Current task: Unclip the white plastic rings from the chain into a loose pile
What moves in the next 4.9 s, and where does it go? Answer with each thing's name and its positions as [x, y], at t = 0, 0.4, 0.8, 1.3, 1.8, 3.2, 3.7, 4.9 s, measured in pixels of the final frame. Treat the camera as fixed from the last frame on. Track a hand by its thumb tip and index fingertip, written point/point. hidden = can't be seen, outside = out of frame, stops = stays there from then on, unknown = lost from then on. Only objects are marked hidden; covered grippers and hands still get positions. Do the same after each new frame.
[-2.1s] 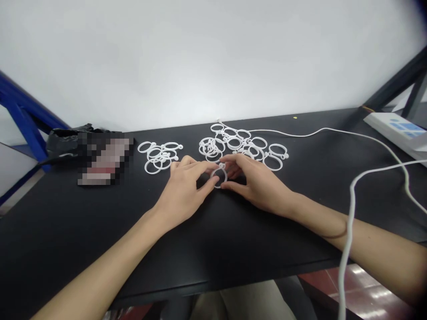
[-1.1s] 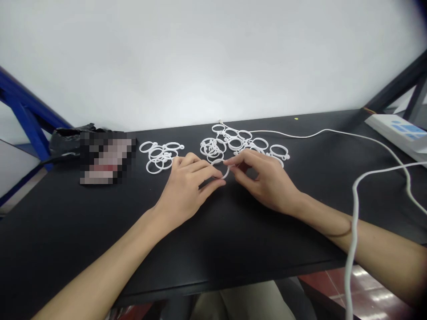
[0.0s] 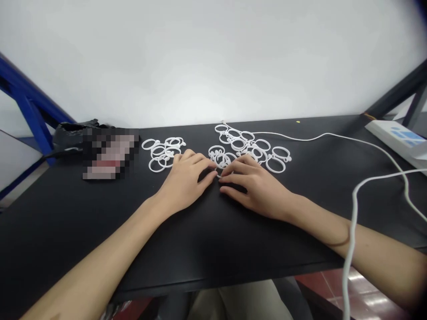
white plastic ring: hidden [220, 180] [220, 179] [214, 172] [221, 169] [210, 154] [220, 161] [221, 172]
left hand: [215, 172]/[216, 170] [215, 176]/[217, 178] [216, 175]/[217, 177] [223, 180]/[209, 176] [217, 175]/[216, 176] [205, 149]/[206, 157] [214, 158]/[217, 163] [224, 178]/[224, 162]
right hand: [223, 188]/[219, 185] [223, 193]/[220, 191] [229, 178]/[220, 166] [231, 175]/[227, 160] [233, 172]/[230, 159] [226, 180]/[227, 164] [233, 169]/[230, 161] [234, 172]/[229, 173]

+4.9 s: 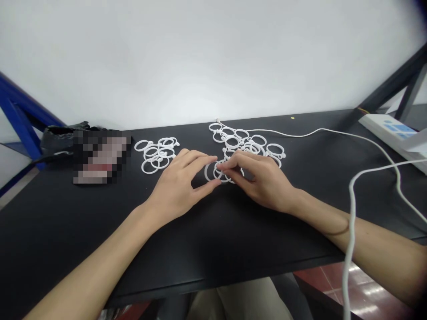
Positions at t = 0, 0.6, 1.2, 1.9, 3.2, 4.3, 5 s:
white plastic ring: hidden hidden hidden [225, 164] hidden [215, 169] [212, 181]
left hand: [217, 178]/[217, 161] [185, 156]/[186, 140] [225, 189]/[207, 188] [220, 184]/[203, 189] [219, 183]/[216, 167] [210, 164]/[213, 166] [210, 168]/[216, 167]
right hand: [227, 171]/[222, 172] [227, 174]/[224, 158] [231, 167]/[225, 170] [230, 169]/[219, 160] [226, 175]/[223, 175] [222, 182]/[215, 176] [226, 180]/[216, 176]

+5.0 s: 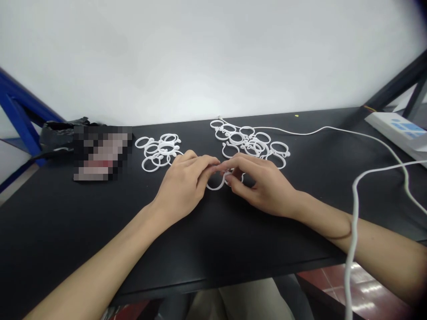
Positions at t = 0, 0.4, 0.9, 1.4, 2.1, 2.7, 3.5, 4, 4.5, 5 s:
white plastic ring: [233, 178] [233, 178] [233, 178] [225, 181] [220, 168] [181, 141] hidden hidden hidden hidden
white plastic ring: [231, 151] [231, 151] [231, 151] [231, 151] [231, 151] [231, 152] [221, 165] [218, 176] [220, 173] hidden
left hand: [213, 166]/[219, 165] [226, 181]/[223, 162] [177, 150]/[176, 132] [221, 174]/[220, 168] [221, 176]/[220, 176] [185, 151]/[184, 152] [220, 174]/[215, 178] [223, 187]/[218, 192] [224, 183]/[219, 185] [181, 148]/[180, 151]
right hand: [229, 178]/[219, 174] [232, 171]/[226, 171] [241, 172]/[230, 162] [231, 173]/[226, 170] [230, 165]/[226, 162] [233, 162]/[230, 152] [228, 168]/[228, 158] [226, 175]/[219, 168] [229, 174]/[230, 175] [248, 152]/[258, 148]

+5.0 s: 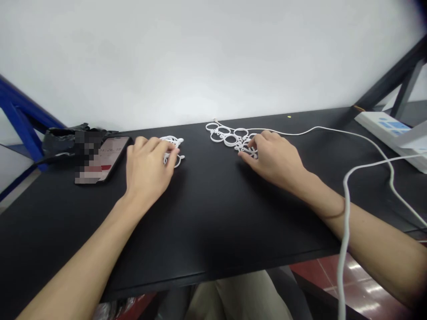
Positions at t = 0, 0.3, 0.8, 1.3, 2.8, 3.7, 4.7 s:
white plastic ring: hidden hidden [220, 164] [214, 160] [212, 172] hidden hidden
white plastic ring: hidden hidden hidden hidden hidden [236, 158] [219, 176]
left hand: [177, 150]/[176, 153] [171, 151]/[168, 148] [212, 165]/[214, 172] [208, 162]/[209, 168] [216, 177]/[215, 161] [207, 171]/[210, 161] [222, 185]/[220, 169]
right hand: [241, 153]/[251, 148] [249, 153]/[248, 153] [224, 172]/[226, 172] [222, 173]/[225, 157] [224, 165]/[220, 162] [231, 160]/[231, 159] [223, 176]/[219, 172]

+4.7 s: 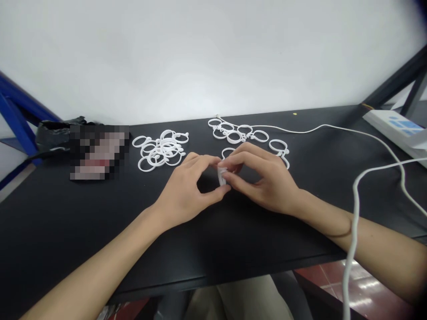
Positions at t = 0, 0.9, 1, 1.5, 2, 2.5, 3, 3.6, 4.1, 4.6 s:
white plastic ring: [230, 155] [230, 155] [230, 155] [230, 155] [219, 166] [209, 181] [213, 174] [212, 173] hidden hidden
white plastic ring: hidden hidden hidden hidden [280, 163] [280, 163] [280, 163] [280, 163] [253, 161] [233, 159]
left hand: [225, 185]/[223, 168] [220, 180]/[225, 165] [219, 180]/[225, 166] [172, 144]/[164, 127] [211, 168]/[218, 164] [212, 168]/[211, 165] [222, 183]/[214, 167] [220, 178]/[215, 163] [168, 145]/[168, 127] [208, 168]/[213, 164]
right hand: [227, 175]/[222, 171] [228, 173]/[227, 178] [226, 175]/[226, 179] [234, 162]/[234, 156] [227, 167]/[224, 169] [223, 179]/[218, 174] [226, 172]/[220, 167] [228, 169]/[221, 163] [235, 168]/[239, 167] [233, 167]/[234, 160]

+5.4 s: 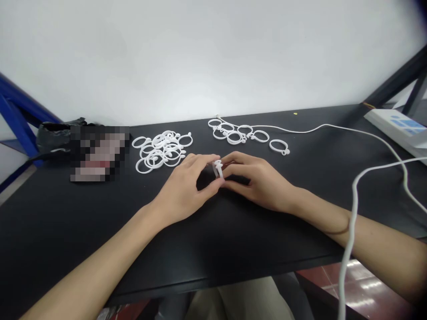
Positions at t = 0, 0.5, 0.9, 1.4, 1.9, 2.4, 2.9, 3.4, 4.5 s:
white plastic ring: [218, 170] [213, 173] [215, 175] [216, 175] [216, 176] [219, 180] hidden hidden hidden
white plastic ring: [279, 145] [279, 145] [279, 145] [279, 145] [279, 145] [279, 145] [255, 149] [230, 154] [214, 174]
left hand: [220, 179]/[219, 159] [216, 178]/[219, 157] [220, 182]/[217, 157] [222, 182]/[220, 161] [223, 183]/[223, 164] [228, 188]/[223, 172] [173, 148]/[170, 132] [204, 165]/[204, 139] [214, 167]/[219, 170]
right hand: [224, 183]/[220, 184] [225, 175]/[221, 165] [227, 175]/[220, 171] [227, 173]/[221, 171] [226, 172]/[223, 171] [229, 170]/[226, 176] [269, 146]/[278, 146] [238, 162]/[234, 161] [226, 177]/[222, 170]

